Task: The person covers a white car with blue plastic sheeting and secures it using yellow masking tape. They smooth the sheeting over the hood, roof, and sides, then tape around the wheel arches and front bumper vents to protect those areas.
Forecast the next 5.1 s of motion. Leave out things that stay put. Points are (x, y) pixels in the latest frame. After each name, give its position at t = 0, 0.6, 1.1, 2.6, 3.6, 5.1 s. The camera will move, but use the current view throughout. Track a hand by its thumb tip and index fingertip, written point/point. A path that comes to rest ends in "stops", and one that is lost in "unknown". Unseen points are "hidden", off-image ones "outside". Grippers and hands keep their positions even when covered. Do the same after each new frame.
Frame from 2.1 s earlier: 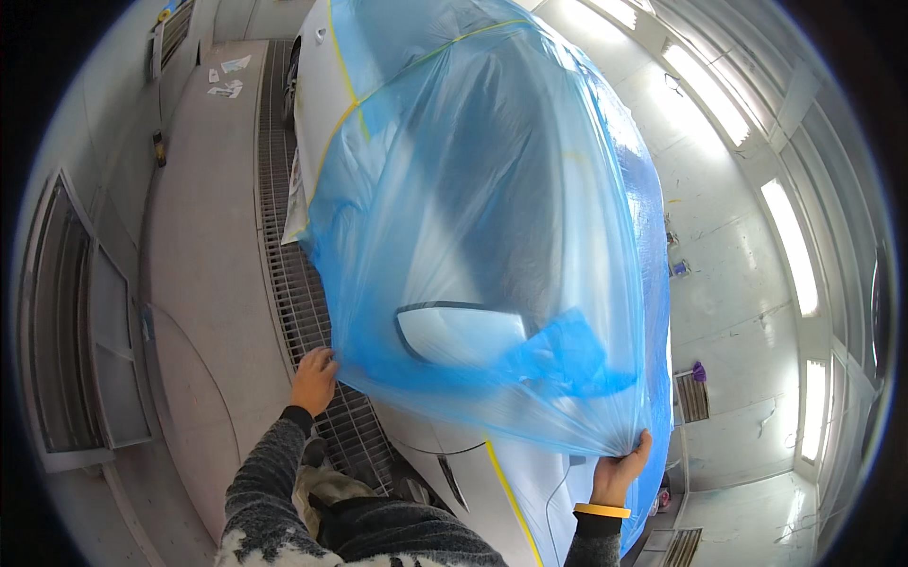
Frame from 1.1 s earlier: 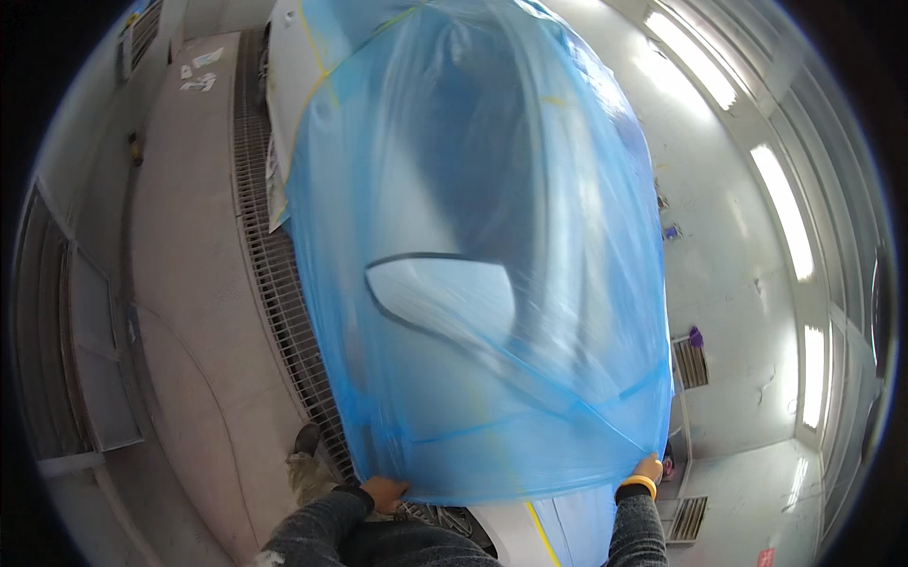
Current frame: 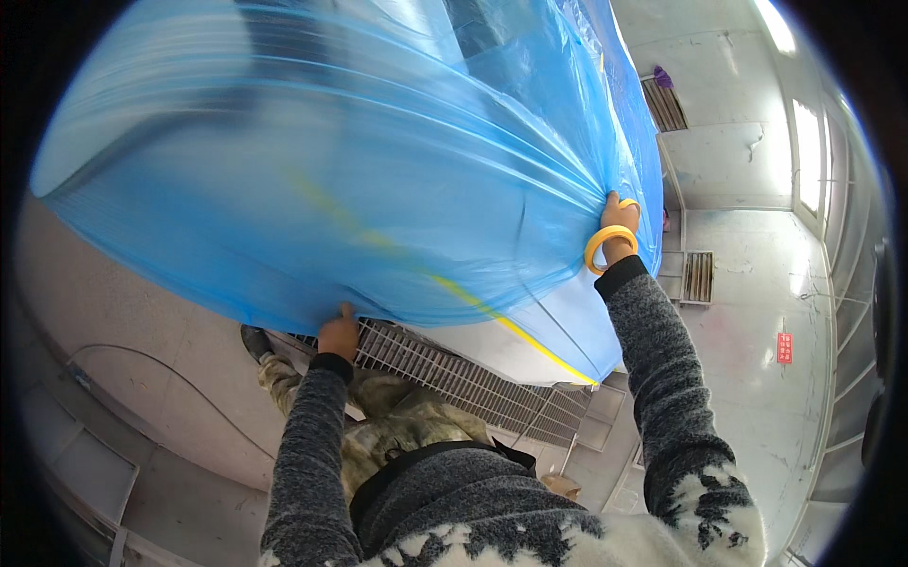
translucent blue plastic sheet: (340, 177) (313, 143) (357, 69) outside outside outside
yellow masking tape roll: (629, 211) (642, 285) (596, 268) (617, 140) (713, 62) (596, 38)
left hand: (348, 321)/(342, 298) (340, 397)/(337, 384) (478, 42)/(498, 30) (552, 9)/(544, 0) (711, 47)/(733, 47) (591, 26)/(593, 17)
right hand: (614, 190)/(618, 207) (629, 255)/(620, 273) (587, 236)/(586, 247) (588, 119)/(594, 116) (658, 30)/(668, 29) (556, 31)/(557, 34)

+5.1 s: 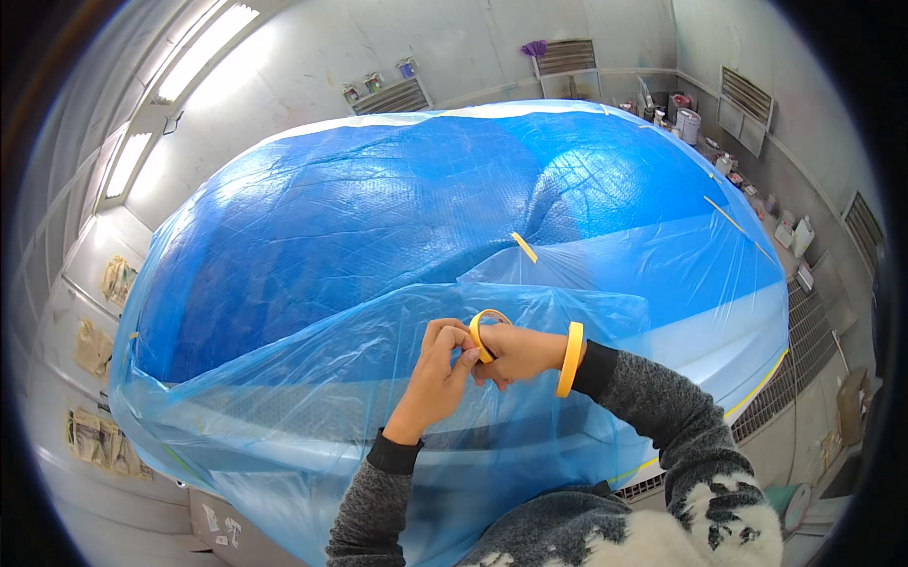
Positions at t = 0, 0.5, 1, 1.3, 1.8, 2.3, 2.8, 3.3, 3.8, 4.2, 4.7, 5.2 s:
translucent blue plastic sheet: (376, 411) (376, 411) (397, 405) (394, 413) (394, 410) (373, 408) (373, 408) (373, 408) (373, 408) (373, 408) (361, 433) (341, 411)
yellow masking tape roll: (490, 335) (494, 264) (492, 260) (498, 250) (549, 211) (598, 307) (557, 373) (551, 391) (547, 388) (500, 399) (617, 364) (615, 365)
long yellow tape strip: hidden (431, 289) (441, 292) (431, 301) (443, 295) (448, 289) stops
short yellow tape strip: hidden hidden hidden hidden hidden hidden hidden hidden hidden hidden (199, 366) (195, 340)
left hand: (478, 350)/(470, 342) (404, 294)/(393, 296) (458, 318)/(443, 287) (489, 318)/(466, 283) (501, 311)/(480, 275) (515, 298)/(507, 266) (528, 402)/(533, 376) (522, 426)/(521, 416) (524, 423)/(520, 415) (466, 428)/(460, 424) (209, 358)/(194, 328) (207, 339)/(195, 314)
right hand: (476, 374)/(479, 368) (464, 286)/(486, 292) (466, 280)/(490, 279) (473, 275)/(498, 271) (536, 215)/(538, 234) (584, 323)/(582, 343) (515, 413)/(522, 382) (512, 430)/(521, 404) (515, 432)/(517, 408) (524, 401)/(511, 419) (613, 375)/(598, 383) (606, 374)/(595, 380)

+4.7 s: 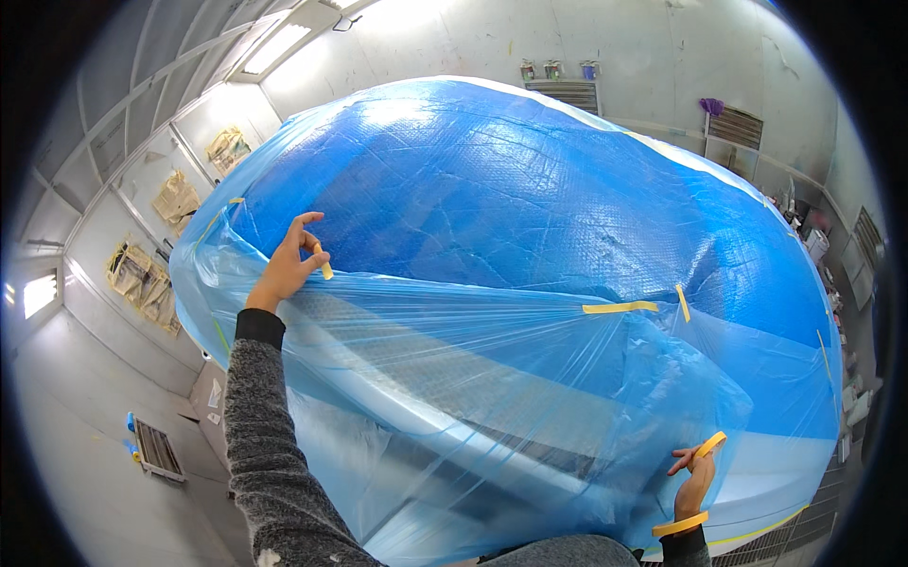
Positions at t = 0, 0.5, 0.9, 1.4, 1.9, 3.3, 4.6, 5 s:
translucent blue plastic sheet: (447, 404) (460, 380) (462, 379) (527, 392) (544, 402) (593, 484) (534, 459) (501, 449)
yellow masking tape roll: (709, 447) (704, 446) (699, 451) (689, 450) (686, 445) outside (568, 564) (542, 543)
short yellow tape strip: (324, 264) (326, 233) (331, 229) (333, 227) (334, 226) (334, 226) hidden hidden
left hand: (327, 259)/(323, 220) (329, 237)/(328, 206) (325, 224)/(321, 201) (317, 217)/(312, 210) (588, 327)/(597, 289) (707, 447)/(727, 428) (479, 526)/(469, 523) (511, 530)/(508, 528)
right hand: (701, 455)/(686, 456) (693, 451)/(681, 452) (680, 458)/(673, 462) (667, 452)/(666, 460) (662, 446)/(659, 458) outside (554, 566)/(554, 565) (526, 545)/(527, 542)

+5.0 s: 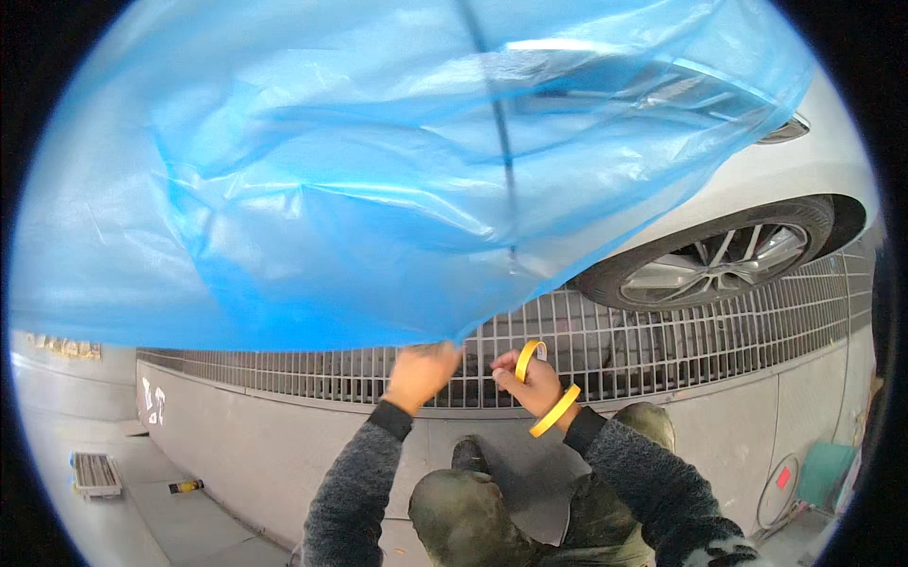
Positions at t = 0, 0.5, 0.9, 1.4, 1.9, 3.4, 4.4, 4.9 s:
translucent blue plastic sheet: (355, 177) (376, 169) (385, 190) (347, 246) (355, 213) (352, 135) (421, 174) (429, 100)
yellow masking tape roll: (531, 360) (590, 302) (633, 299) (695, 299) (749, 276) (644, 332) (612, 375) (623, 364)
left hand: (458, 357)/(449, 353) (563, 332)/(555, 327) (514, 326)/(539, 310) (400, 354)/(415, 346) (424, 294)/(442, 300) (561, 303)/(557, 297) (584, 328)/(585, 322) (622, 329)/(625, 325)
right hand: (498, 374)/(499, 368) (559, 309)/(562, 309) (609, 299)/(612, 300) (668, 298)/(675, 289) (714, 259)/(737, 253) (616, 334)/(623, 331) (601, 397)/(606, 384) (596, 374)/(605, 365)

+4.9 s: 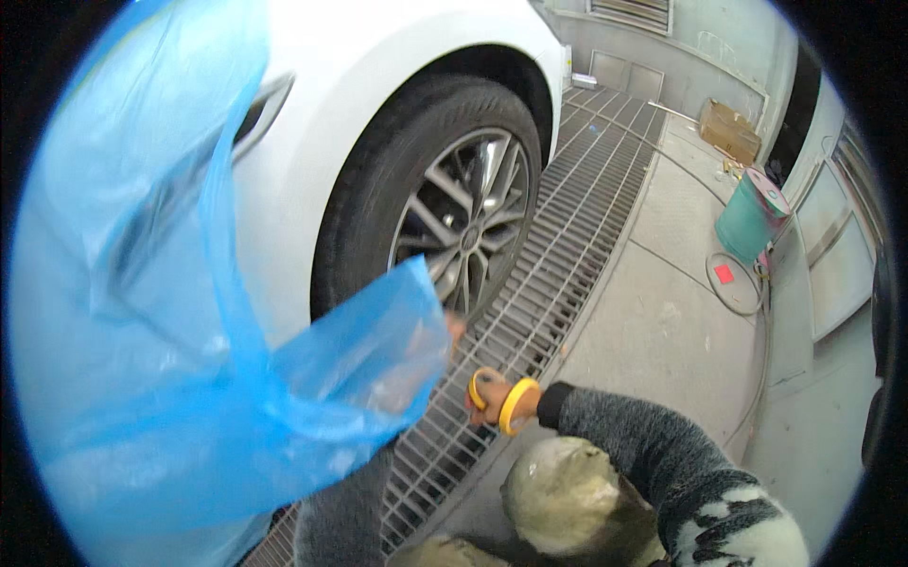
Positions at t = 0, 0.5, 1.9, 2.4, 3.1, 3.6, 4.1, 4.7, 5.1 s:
translucent blue plastic sheet: (163, 326) (90, 317) (90, 317) (90, 317) (252, 426) (292, 421) (298, 424) (290, 435) (287, 420)
yellow masking tape roll: (485, 388) (471, 372) (460, 353) (464, 368) (452, 296) (464, 286) (461, 270) (487, 281) (464, 292)
left hand: (456, 367)/(457, 362) (460, 380)/(456, 375) (453, 364)/(446, 359) (436, 368)/(430, 371) (431, 339)/(419, 333) (441, 344)/(433, 334) (416, 359)/(407, 351) (404, 359)/(398, 347) (420, 360)/(416, 352)
right hand: (471, 418)/(473, 404) (450, 400)/(450, 400) (443, 386)/(444, 388) (460, 382)/(466, 400) (424, 319)/(436, 311) (435, 306)/(447, 301) (436, 305)/(453, 281) (464, 284)/(475, 286) (442, 294)/(442, 302)

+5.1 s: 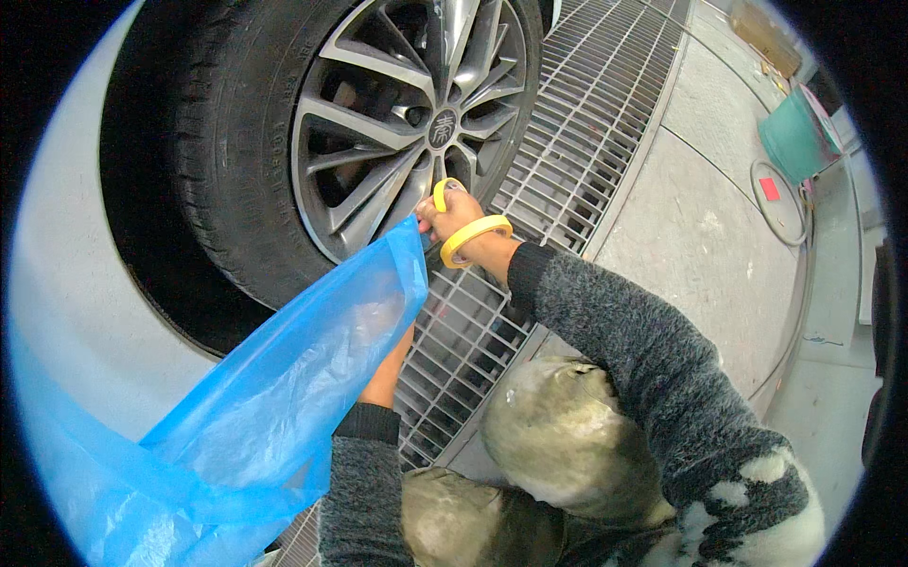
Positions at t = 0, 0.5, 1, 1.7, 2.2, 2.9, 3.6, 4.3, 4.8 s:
translucent blue plastic sheet: (241, 425) (224, 450) hidden hidden hidden hidden hidden hidden hidden
yellow masking tape roll: (448, 197) (464, 127) (450, 145) (440, 145) (499, 153) (519, 221) (532, 214) (506, 171) (416, 166)
short yellow tape strip: hidden hidden hidden hidden hidden hidden hidden (459, 193) (350, 178)
left hand: (399, 294)/(394, 283) (394, 286)/(382, 270) (401, 118)/(417, 71) (303, 66)/(294, 59) (481, 133)/(489, 90) (505, 242)/(487, 223) (526, 236)/(503, 217) (430, 199)/(405, 190) (264, 206)/(262, 157)
right hand: (419, 204)/(420, 214) (428, 149)/(436, 150) (408, 190)/(412, 166) (382, 176)/(413, 175) (451, 252)/(456, 229) (493, 294)/(477, 248) (515, 297)/(495, 257) (479, 201)/(457, 208) (353, 222)/(365, 173)

